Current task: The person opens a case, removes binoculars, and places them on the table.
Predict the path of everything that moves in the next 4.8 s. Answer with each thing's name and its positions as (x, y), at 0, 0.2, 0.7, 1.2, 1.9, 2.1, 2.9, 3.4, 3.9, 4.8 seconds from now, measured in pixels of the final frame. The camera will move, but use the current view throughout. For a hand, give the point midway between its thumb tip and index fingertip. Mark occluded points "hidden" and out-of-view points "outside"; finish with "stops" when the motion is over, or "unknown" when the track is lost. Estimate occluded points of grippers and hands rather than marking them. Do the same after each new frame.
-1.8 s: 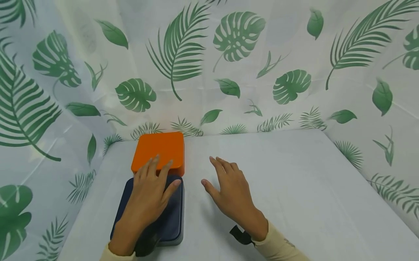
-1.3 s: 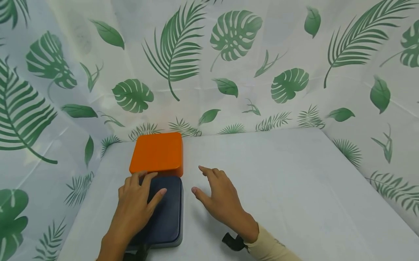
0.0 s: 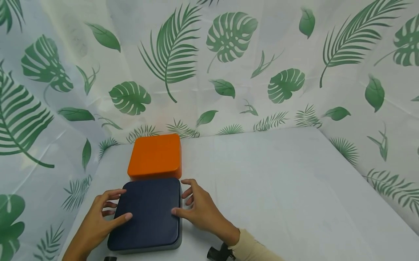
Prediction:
navy blue square lid: (147, 212) (147, 213) (146, 213) (146, 212) (152, 208) (159, 207) (202, 202) (222, 200) (232, 201) (234, 204)
left hand: (138, 199) (135, 199) (134, 202) (134, 201) (137, 198) (147, 196) (187, 192) (206, 190) (217, 192) (220, 197)
right hand: (183, 195) (182, 195) (183, 199) (182, 198) (190, 194) (199, 193) (238, 191) (257, 190) (266, 192) (265, 196)

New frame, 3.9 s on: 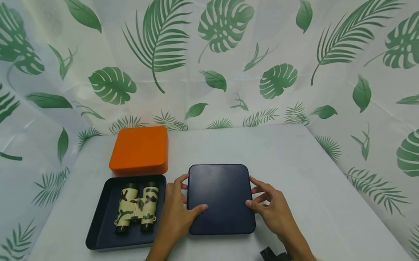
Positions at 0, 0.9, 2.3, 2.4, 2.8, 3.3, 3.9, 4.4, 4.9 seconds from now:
camouflage binoculars: (137, 207) (137, 207) (137, 207) (137, 207) (137, 207) (137, 207) (137, 207) (137, 207) (129, 206)
left hand: (204, 189) (207, 193) (208, 190) (202, 190) (168, 186) (137, 190) (136, 196) (133, 198) (133, 198)
right hand: (254, 189) (252, 193) (236, 181) (230, 181) (200, 182) (168, 193) (150, 198) (146, 199) (146, 199)

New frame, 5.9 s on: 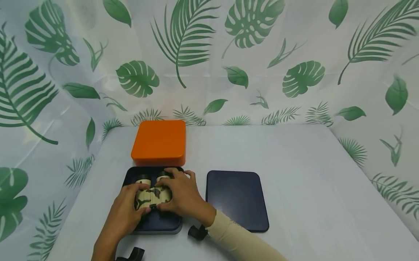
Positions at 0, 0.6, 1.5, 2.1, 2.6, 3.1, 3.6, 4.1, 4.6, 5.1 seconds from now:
camouflage binoculars: (153, 196) (151, 194) (185, 188) (215, 192) (235, 194) (255, 198) (271, 197) (284, 199) (293, 201) (299, 202)
left hand: (158, 197) (156, 195) (188, 190) (218, 191) (238, 195) (258, 197) (276, 196) (288, 198) (300, 200) (305, 201)
right hand: (164, 196) (162, 194) (195, 189) (226, 191) (245, 195) (265, 198) (282, 198) (294, 200) (304, 202) (309, 203)

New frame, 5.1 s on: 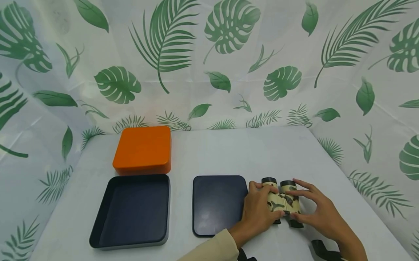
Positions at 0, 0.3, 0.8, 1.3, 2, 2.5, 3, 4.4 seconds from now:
left hand: (288, 201) (290, 200) (292, 200) (282, 195) (255, 180) (230, 172) (200, 158) (151, 143)
right hand: (292, 202) (294, 201) (297, 200) (290, 193) (268, 170) (243, 165) (220, 159) (177, 150)

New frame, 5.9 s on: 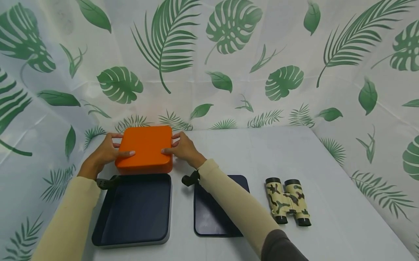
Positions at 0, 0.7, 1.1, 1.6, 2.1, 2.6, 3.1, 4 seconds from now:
orange square lid: (145, 146) (145, 146) (145, 146) (145, 145) (144, 144) (149, 142) (169, 142) (199, 143)
left hand: (135, 142) (134, 145) (134, 144) (134, 144) (132, 143) (137, 139) (155, 139) (187, 140)
right hand: (176, 144) (176, 142) (176, 142) (176, 141) (175, 141) (182, 138) (200, 140) (229, 143)

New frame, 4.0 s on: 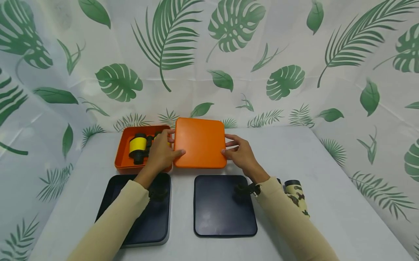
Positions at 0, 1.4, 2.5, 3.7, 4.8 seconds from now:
orange square lid: (200, 143) (215, 147) stops
left hand: (187, 140) (203, 146) (205, 146) (165, 132) (152, 141)
right hand: (229, 143) (242, 147) (240, 146) (197, 140) (162, 142)

